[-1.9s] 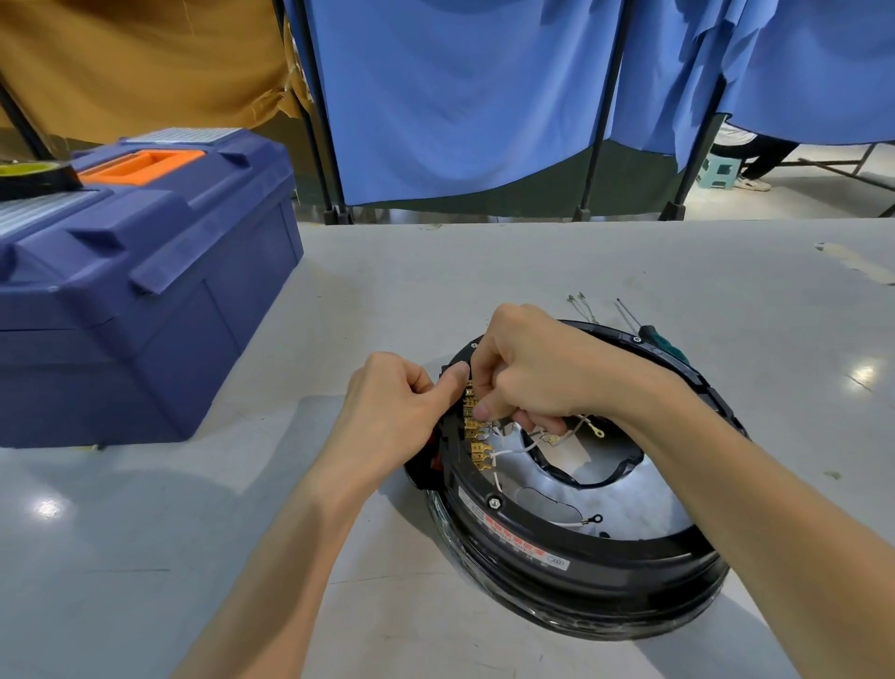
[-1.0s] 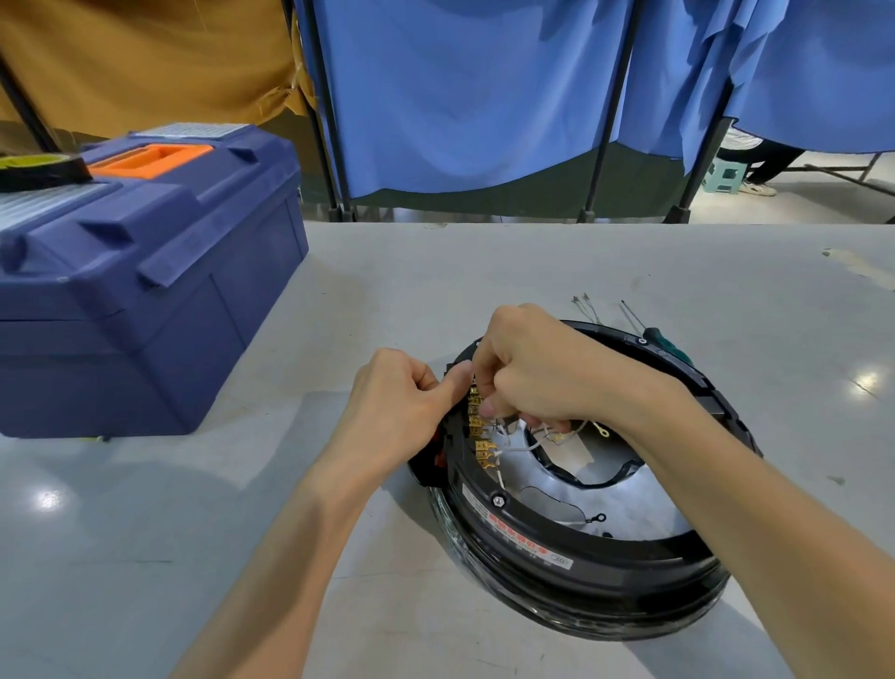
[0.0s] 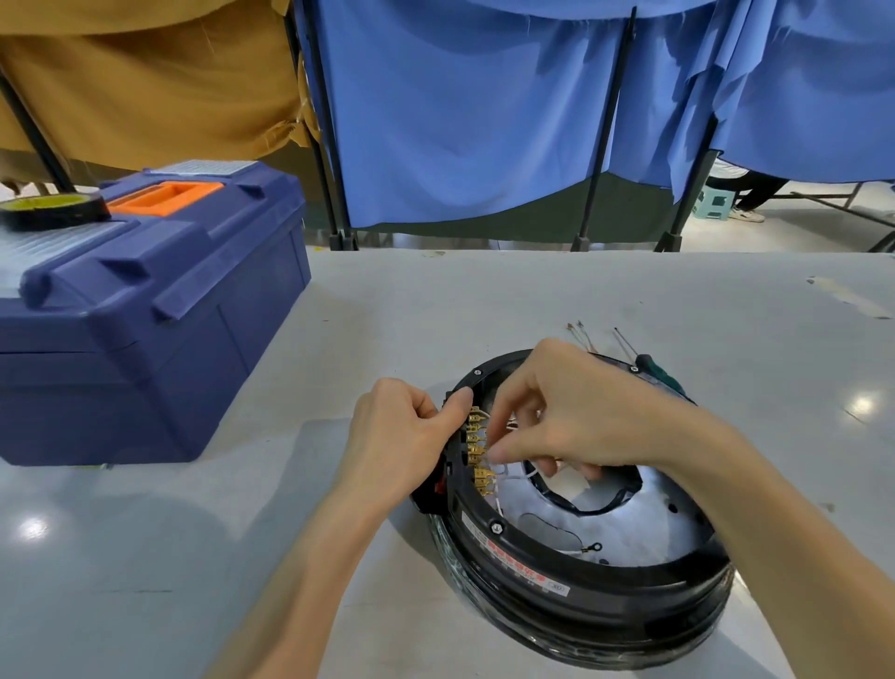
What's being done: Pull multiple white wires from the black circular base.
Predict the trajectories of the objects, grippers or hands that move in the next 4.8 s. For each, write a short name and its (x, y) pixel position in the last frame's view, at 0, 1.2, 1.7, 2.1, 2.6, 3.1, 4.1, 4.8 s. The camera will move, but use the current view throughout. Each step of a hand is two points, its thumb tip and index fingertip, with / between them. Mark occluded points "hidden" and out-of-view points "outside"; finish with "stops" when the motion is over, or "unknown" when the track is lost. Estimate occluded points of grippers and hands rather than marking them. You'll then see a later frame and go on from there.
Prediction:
black circular base: (582, 504) (576, 489) (578, 487) (576, 486) (574, 480) (578, 480) (573, 478) (571, 475)
white wire with several brass terminals: hidden hidden hidden hidden hidden hidden (553, 393) (600, 306)
left hand: (469, 389)/(417, 441) (465, 391)/(406, 433) (468, 389)/(404, 438) (465, 387)/(408, 437) (461, 382)/(408, 434) (464, 393)/(406, 438) (470, 389)/(411, 434) (476, 393)/(435, 407)
right hand: (483, 453)/(492, 452) (480, 434)/(493, 435) (486, 434)/(497, 434) (481, 440)/(499, 445) (472, 460)/(482, 447) (486, 451)/(499, 448) (521, 386)/(544, 395) (631, 255)/(631, 270)

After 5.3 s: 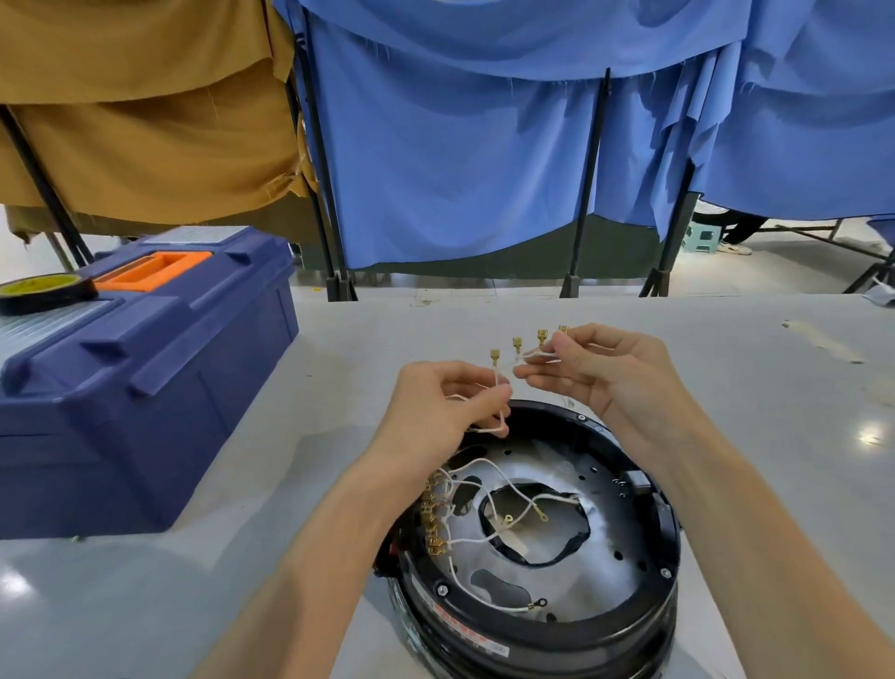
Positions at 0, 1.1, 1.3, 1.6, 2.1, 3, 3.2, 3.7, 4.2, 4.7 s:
black circular base: (534, 543) (531, 529) (531, 535) (536, 547) (536, 548) (529, 557) stops
white wire with several brass terminals: (512, 364) (417, 371) stops
white wire with brass ring terminal: (499, 472) (499, 472) (499, 472) (499, 472) (500, 480) (502, 495) (506, 496) (512, 495) (514, 495) (537, 518)
left hand: (505, 390)/(506, 390) (374, 392)/(381, 376) (443, 405)/(453, 399) (437, 429)/(451, 407) (424, 439)/(439, 423) (424, 437)/(437, 421) (423, 437)/(435, 422) (423, 438)/(447, 424) stops
right hand: (551, 341)/(542, 352) (538, 403)/(521, 399) (544, 405)/(522, 400) (531, 393)/(517, 387) (438, 472)/(439, 477) (452, 469)/(457, 472) (455, 473)/(464, 477) (449, 473)/(439, 451) (463, 460)/(486, 475) (434, 486)/(436, 478)

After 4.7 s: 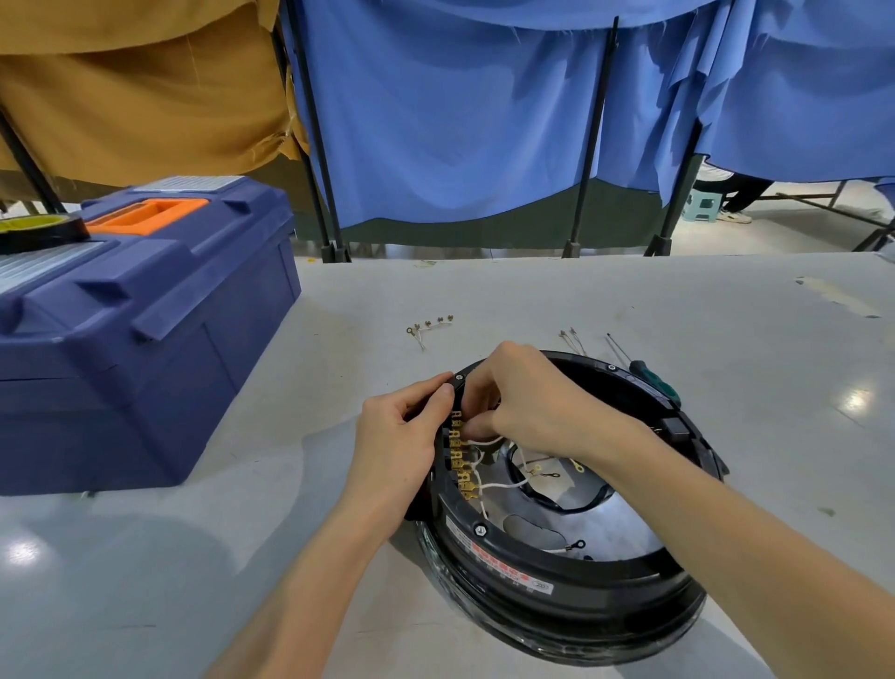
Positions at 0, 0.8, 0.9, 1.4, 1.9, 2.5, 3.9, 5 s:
white wire with brass ring terminal: (571, 461) (581, 471) (583, 470) (532, 428) (562, 348) (490, 325) (469, 336) (469, 336)
short white jumper wire: (489, 436) (489, 436) (489, 436) (489, 436) (489, 436) (489, 436) (479, 458) (483, 461)
right hand: (459, 434)/(462, 425) (477, 422)/(477, 426) (475, 423)/(478, 426) (472, 391)/(482, 394) (548, 282)/(547, 294) (515, 292)/(515, 296) (465, 452)/(472, 444) (477, 447)/(482, 449)

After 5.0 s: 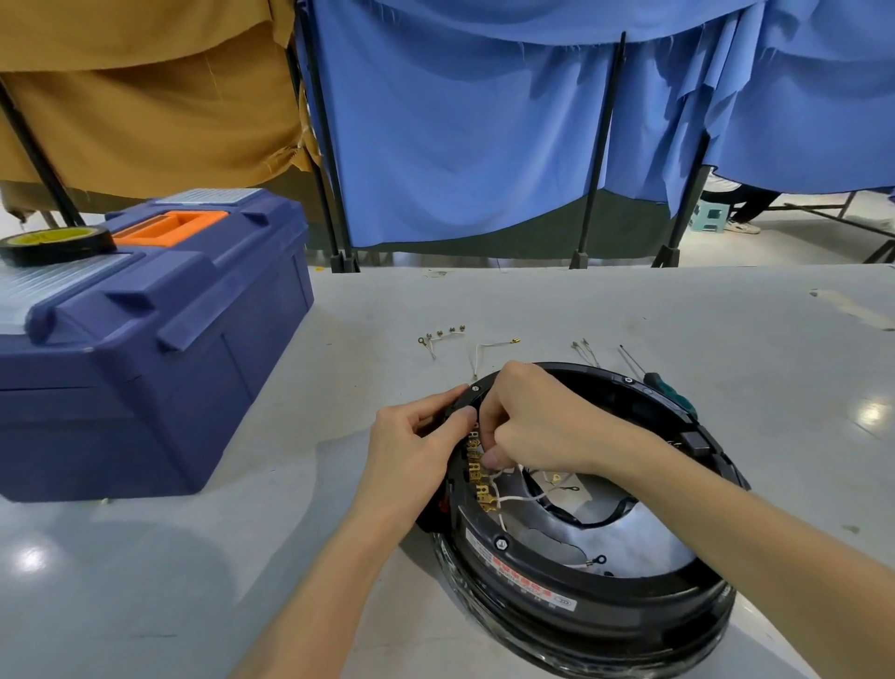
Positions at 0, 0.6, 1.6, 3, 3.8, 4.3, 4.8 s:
right hand: (493, 459)/(498, 461) (492, 453)/(500, 454) (480, 463)/(492, 466) (469, 482)/(480, 478) (495, 485)/(505, 485) (495, 482)/(506, 482) (472, 482)/(491, 476)

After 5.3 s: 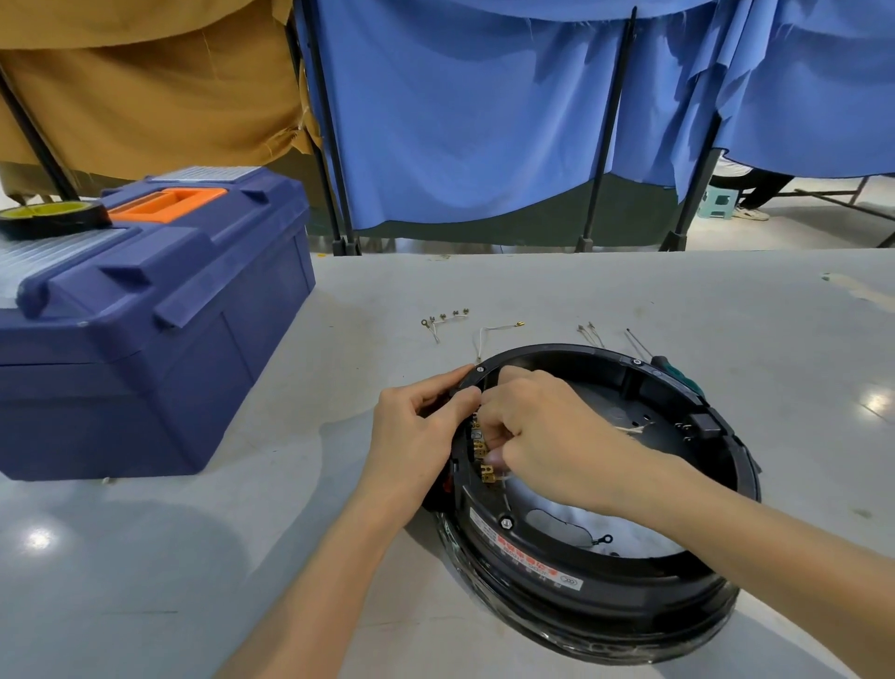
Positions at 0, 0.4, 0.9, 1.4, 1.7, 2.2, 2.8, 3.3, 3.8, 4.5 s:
black circular base: (594, 498) (597, 499) (596, 497) (595, 488) (597, 488) (597, 488) (597, 488) (588, 481) (582, 481) (592, 493)
short white jumper wire: hidden hidden (515, 454) (513, 397) (506, 396) (510, 397) (515, 384) (446, 341) stops
left hand: (478, 387)/(488, 361) (478, 388)/(488, 361) (482, 390)/(493, 366) (499, 369)/(488, 337) (503, 382)/(511, 377) (505, 402)/(507, 408) (525, 382)/(521, 394) (434, 352)/(427, 364) (452, 356)/(443, 353) (478, 387)/(475, 358)
right hand: (490, 460)/(511, 458) (496, 457)/(514, 460) (529, 466)/(551, 469) (522, 415)/(503, 406) (514, 418)/(508, 405) (528, 391)/(520, 385) (523, 372)/(513, 365) (543, 371)/(527, 344) (551, 371)/(529, 363) (548, 376)/(527, 373)

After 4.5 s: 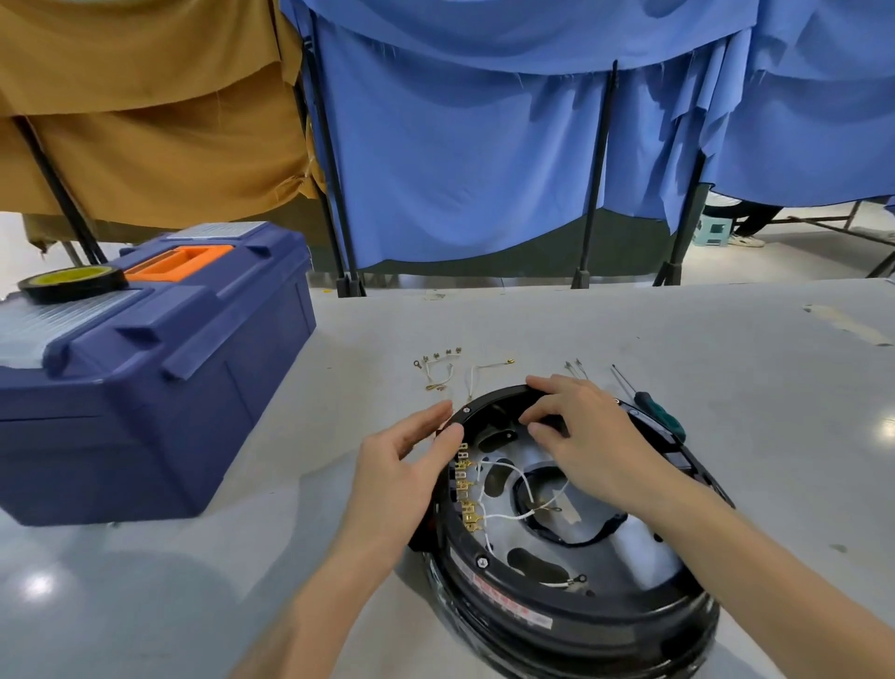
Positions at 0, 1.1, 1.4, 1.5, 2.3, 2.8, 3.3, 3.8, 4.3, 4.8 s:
white wire with dark ring terminal: (517, 517) hidden hidden hidden (489, 539) (532, 388) (474, 369) (465, 385) stops
white wire with brass terminal: (513, 468) (513, 468) (513, 468) (513, 468) (513, 468) (513, 468) (513, 468) (513, 468) (521, 488) (519, 477)
left hand: (460, 430)/(457, 401) (465, 462)/(463, 411) (462, 462)/(463, 413) (461, 463)/(462, 414) (460, 463)/(460, 413) (464, 467)/(467, 415) (464, 463)/(462, 412) (461, 465)/(459, 415) (462, 458)/(458, 413) (459, 456)/(458, 413)
right hand: (528, 417)/(509, 414) (488, 504)/(496, 517) (495, 502)/(490, 516) (496, 498)/(495, 515) (504, 516)/(506, 533) (520, 391)/(532, 401) (506, 353)/(501, 349) (495, 341)/(483, 340) (466, 461)/(463, 461) (472, 467)/(472, 473)

